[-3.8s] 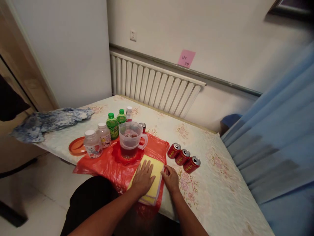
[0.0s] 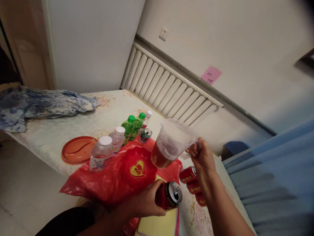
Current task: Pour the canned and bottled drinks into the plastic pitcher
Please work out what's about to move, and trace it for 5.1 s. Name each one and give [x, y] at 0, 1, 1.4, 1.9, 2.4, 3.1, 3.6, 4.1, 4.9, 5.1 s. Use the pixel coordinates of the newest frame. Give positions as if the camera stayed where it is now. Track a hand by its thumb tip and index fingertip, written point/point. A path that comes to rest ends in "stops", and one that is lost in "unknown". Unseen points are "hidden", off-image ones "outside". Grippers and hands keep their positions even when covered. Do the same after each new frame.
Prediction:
clear plastic pitcher: [170, 144] [204, 187] [200, 191] stops
right hand: [199, 138]/[199, 149] [234, 169]/[242, 192] [225, 170]/[235, 194] [221, 170]/[232, 192] [217, 168]/[229, 187] [217, 168]/[229, 186] stops

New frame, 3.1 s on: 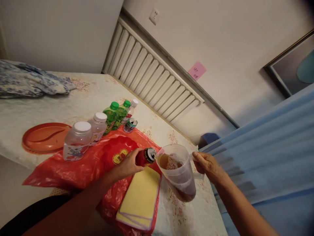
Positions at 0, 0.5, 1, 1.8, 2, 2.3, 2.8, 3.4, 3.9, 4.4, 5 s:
clear plastic pitcher: [177, 172] [177, 172] [177, 172] [177, 172] [177, 172] [177, 172] [177, 172] [177, 172] [177, 172] [176, 173] [167, 157]
right hand: [192, 151]/[200, 165] [192, 152]/[200, 165] [191, 152]/[199, 165] [191, 152]/[199, 165] [191, 152]/[198, 165] [190, 152]/[198, 165] [190, 152]/[198, 165] [189, 152]/[197, 165] [189, 152]/[197, 165] [188, 152]/[196, 165] [190, 144]/[193, 158]

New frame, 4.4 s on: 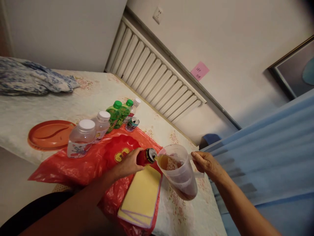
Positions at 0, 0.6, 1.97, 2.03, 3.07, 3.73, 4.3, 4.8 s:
red can with black rim: [147, 157] [143, 155] [152, 168] [153, 168] [174, 172] [200, 193] [200, 188] [200, 185]
clear plastic pitcher: [178, 172] [169, 156] [138, 141] stops
left hand: [142, 166]/[146, 152] [139, 168]/[142, 151] [143, 190]/[152, 166] [144, 189]/[152, 166] [156, 186]/[164, 170] [159, 181]/[162, 170] stops
right hand: [191, 151]/[198, 165] [192, 144]/[195, 158] [165, 145]/[157, 146] [168, 150]/[161, 149] [158, 185]/[162, 173] [191, 198]/[194, 196] unknown

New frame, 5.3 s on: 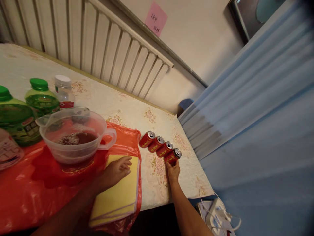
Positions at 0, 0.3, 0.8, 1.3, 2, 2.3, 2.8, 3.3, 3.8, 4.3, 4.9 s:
green and white can: [79, 115] [79, 115] [79, 115] [79, 115] [79, 115] [79, 115] [79, 115] [97, 114] [146, 151] [143, 193] [145, 194]
left hand: [130, 169]/[132, 159] [130, 169]/[132, 159] [130, 169]/[132, 160] [129, 169]/[132, 159] [123, 171]/[127, 160] [120, 175]/[125, 163] [115, 183]/[121, 170] [119, 186]/[126, 173] [131, 182]/[130, 168] outside/[150, 191] [168, 230]/[159, 202]
right hand: [168, 161]/[172, 158] [168, 161]/[172, 158] [167, 160]/[172, 157] [167, 160]/[171, 158] [171, 169]/[175, 166] [151, 159]/[151, 155] [87, 119]/[87, 109] [89, 115]/[91, 106] [155, 158]/[157, 140] [167, 224]/[164, 186] [175, 222]/[164, 183]

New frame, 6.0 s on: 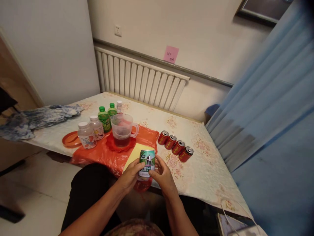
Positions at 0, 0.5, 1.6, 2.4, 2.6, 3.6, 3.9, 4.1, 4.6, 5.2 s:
left hand: [146, 163]/[150, 159] [145, 162]/[149, 159] [147, 165]/[150, 159] [145, 166]/[149, 160] [144, 167]/[149, 160] [145, 168]/[149, 160] [145, 170]/[148, 160] [146, 173]/[148, 159] [148, 177]/[148, 158] [150, 178]/[149, 157]
right hand: [149, 172]/[153, 155] [148, 173]/[152, 155] [148, 175]/[153, 157] [147, 176]/[151, 156] [147, 177]/[151, 156] stops

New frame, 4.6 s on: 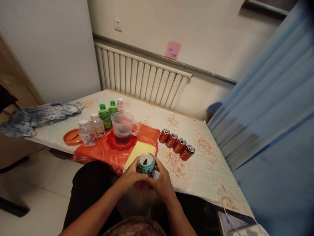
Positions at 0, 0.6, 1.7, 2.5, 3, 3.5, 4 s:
green and white can: [146, 166] [148, 166] [148, 167] [148, 167] [148, 166] [144, 165] [130, 164]
left hand: [149, 176]/[148, 156] [150, 177]/[150, 156] [151, 176]/[150, 158] [149, 178]/[149, 157] [149, 177]/[150, 158] [144, 174]/[145, 157] [131, 170]/[132, 155]
right hand: [146, 178]/[151, 156] [145, 177]/[152, 155] [147, 176]/[152, 156] [144, 177]/[152, 156] [145, 177]/[152, 156] [144, 178]/[149, 156] [144, 147]/[146, 143]

